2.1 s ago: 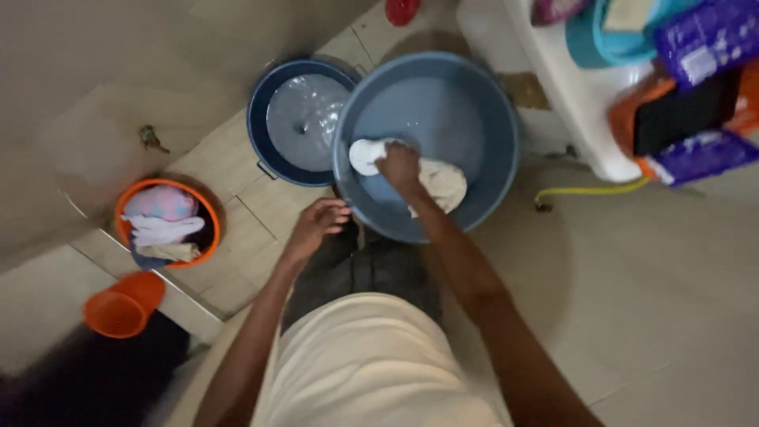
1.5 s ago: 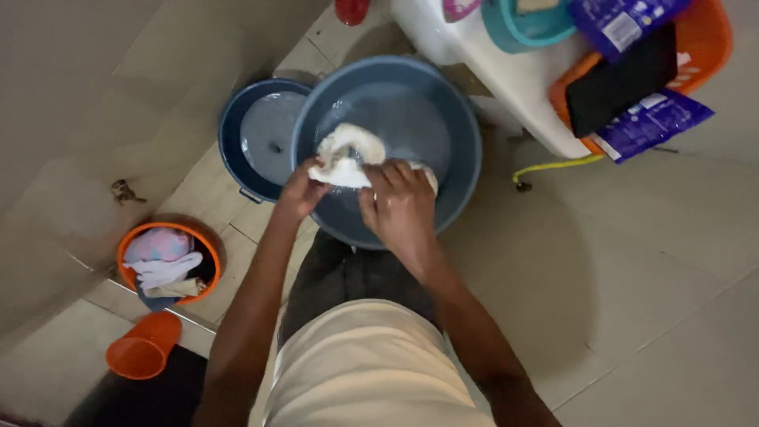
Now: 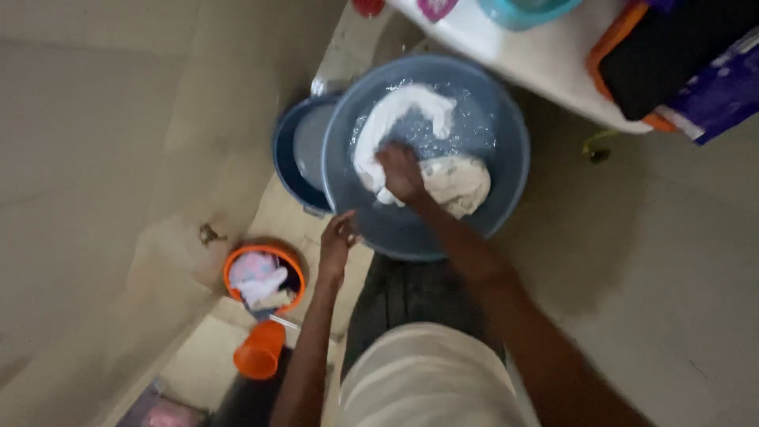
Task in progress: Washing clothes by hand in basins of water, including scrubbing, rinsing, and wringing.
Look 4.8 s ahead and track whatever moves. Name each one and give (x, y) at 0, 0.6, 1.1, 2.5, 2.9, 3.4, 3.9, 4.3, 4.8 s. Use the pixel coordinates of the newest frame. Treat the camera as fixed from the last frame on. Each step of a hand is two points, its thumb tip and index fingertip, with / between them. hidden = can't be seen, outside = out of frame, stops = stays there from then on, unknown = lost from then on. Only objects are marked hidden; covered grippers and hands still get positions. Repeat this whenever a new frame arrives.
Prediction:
white sock: (385, 116) (350, 201) (386, 183) (389, 198) (389, 197) (387, 196) (387, 194) (393, 185) (393, 190)
left hand: (349, 222)/(352, 210) (347, 165)/(361, 170) (336, 153)/(337, 142) (360, 172)/(365, 170) (358, 172)/(365, 171) (359, 171)/(366, 171) (361, 170)/(369, 171) (359, 175)/(372, 179) (362, 179)/(371, 175)
right hand: (347, 177)/(347, 155) (324, 234)/(333, 208) (425, 190)/(427, 196) (410, 211)/(413, 211) (411, 209)/(413, 212) (411, 209)/(413, 209) (409, 208)/(413, 210) (431, 167)/(430, 161) (426, 102)/(431, 87)

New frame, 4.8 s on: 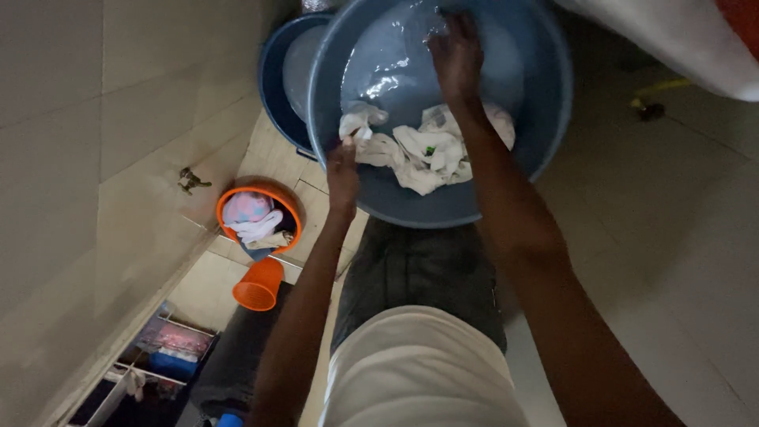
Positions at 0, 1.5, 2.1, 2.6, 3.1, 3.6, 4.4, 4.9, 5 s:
white sock: (387, 149) (389, 153) (407, 144) stops
left hand: (349, 137)/(360, 129) (353, 138)/(363, 128) (390, 145)/(399, 138) (395, 151)/(403, 156) (396, 155)/(407, 156) stops
right hand: (433, 35)/(439, 14) (416, 30)/(415, 15) (421, 48)/(415, 41) (401, 51)/(393, 44) (398, 42)/(385, 33) (393, 39)/(383, 31) (387, 48)/(377, 34) (389, 42)/(382, 34) (396, 41)/(387, 35)

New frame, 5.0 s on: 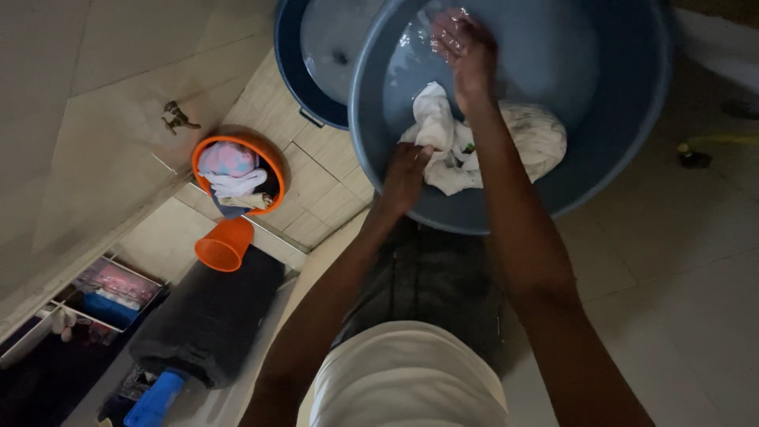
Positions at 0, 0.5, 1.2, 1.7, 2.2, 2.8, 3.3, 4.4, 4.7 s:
white sock: (438, 136) (442, 140) (444, 157) (581, 156) (552, 12) (513, 29) (643, 190) (450, 93) (401, 107)
left hand: (428, 149)/(438, 150) (429, 148)/(435, 148) (415, 171)/(435, 171) (499, 193)/(515, 183) (548, 114)/(550, 61) (508, 205)/(475, 134) (546, 228)/(564, 184) (418, 118)/(426, 72) (351, 139)/(426, 75)
right hand: (461, 22)/(451, 11) (500, 60)/(503, 52) (437, 203)/(443, 150) (555, 164)/(576, 131) (556, 71)/(569, 57) (528, 138)/(536, 95) outside/(652, 379) (445, 192)/(436, 164) (447, 204)/(395, 196)

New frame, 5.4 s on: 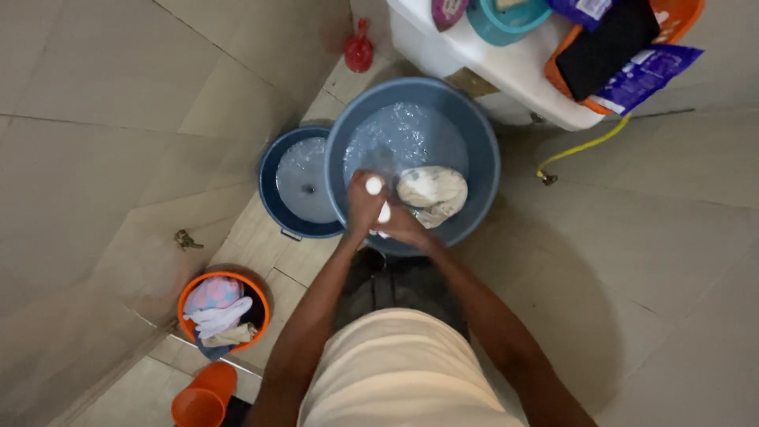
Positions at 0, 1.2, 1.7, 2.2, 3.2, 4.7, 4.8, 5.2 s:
white sock: (379, 204) (261, 329) (279, 320) (259, 301) stops
cream patterned cloth: (433, 193) hidden hidden (420, 164) (402, 135) (409, 160) (404, 162) (382, 182)
left hand: (384, 187)/(377, 177) (196, 359)/(203, 369) (195, 400)/(204, 384) (204, 382)/(209, 374) (273, 286)/(280, 279) (414, 172)/(417, 173) (406, 189)/(413, 186) (394, 207)/(380, 206)

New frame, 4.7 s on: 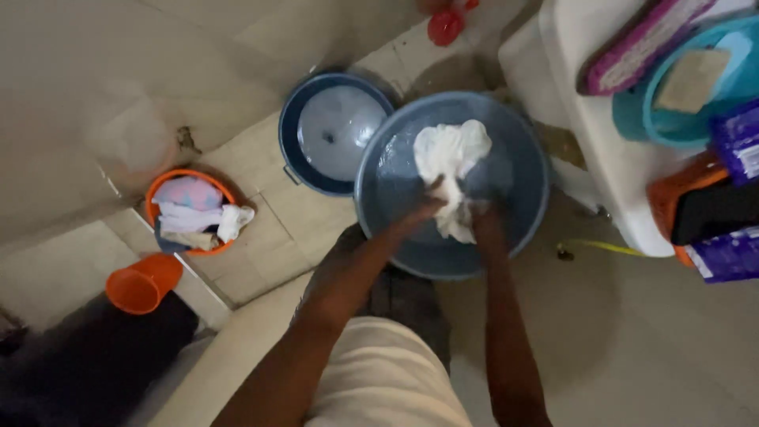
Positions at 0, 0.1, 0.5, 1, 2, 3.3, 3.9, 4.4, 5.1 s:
cream patterned cloth: (451, 166) (446, 166) (413, 174) (418, 175) (423, 200) (433, 201) (433, 201) (431, 200) (437, 187)
left hand: (451, 184)/(451, 183) (434, 195)/(441, 193) (412, 205)/(398, 194) (386, 209)/(388, 174) (406, 197)/(399, 193) (399, 182)/(389, 173) (395, 191)/(396, 183) (387, 189)/(387, 179) (396, 184)/(388, 176)
right hand: (466, 211)/(470, 211) (441, 210)/(455, 207) (426, 229)/(435, 197) (449, 252)/(449, 216) (450, 207)/(455, 207) (481, 155)/(482, 160) (473, 165)/(475, 158) (481, 174)/(481, 163) (483, 180)/(482, 160)

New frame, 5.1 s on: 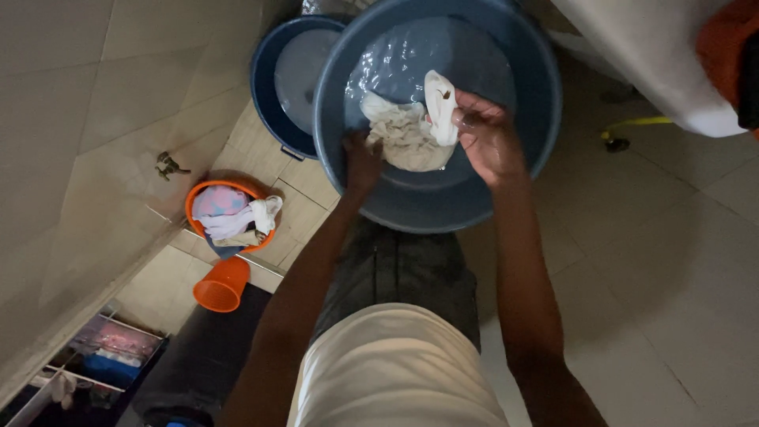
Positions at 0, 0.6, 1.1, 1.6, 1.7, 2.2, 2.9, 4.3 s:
cream patterned cloth: (414, 132) (406, 78) (415, 83) (391, 95) (393, 101) (407, 121) (419, 128) (421, 115)
left hand: (379, 139)/(369, 132) (395, 127)/(387, 126) (412, 134)/(404, 135) (410, 96)/(404, 72) (417, 98)/(416, 79) (417, 133)/(412, 140) (404, 143)/(395, 151) (423, 145)/(406, 140)
right hand: (448, 115)/(442, 88) outside outside (445, 78)/(456, 58) (451, 91)/(462, 74) (450, 135)/(458, 111) (444, 152)/(452, 139) (477, 139)/(476, 131)

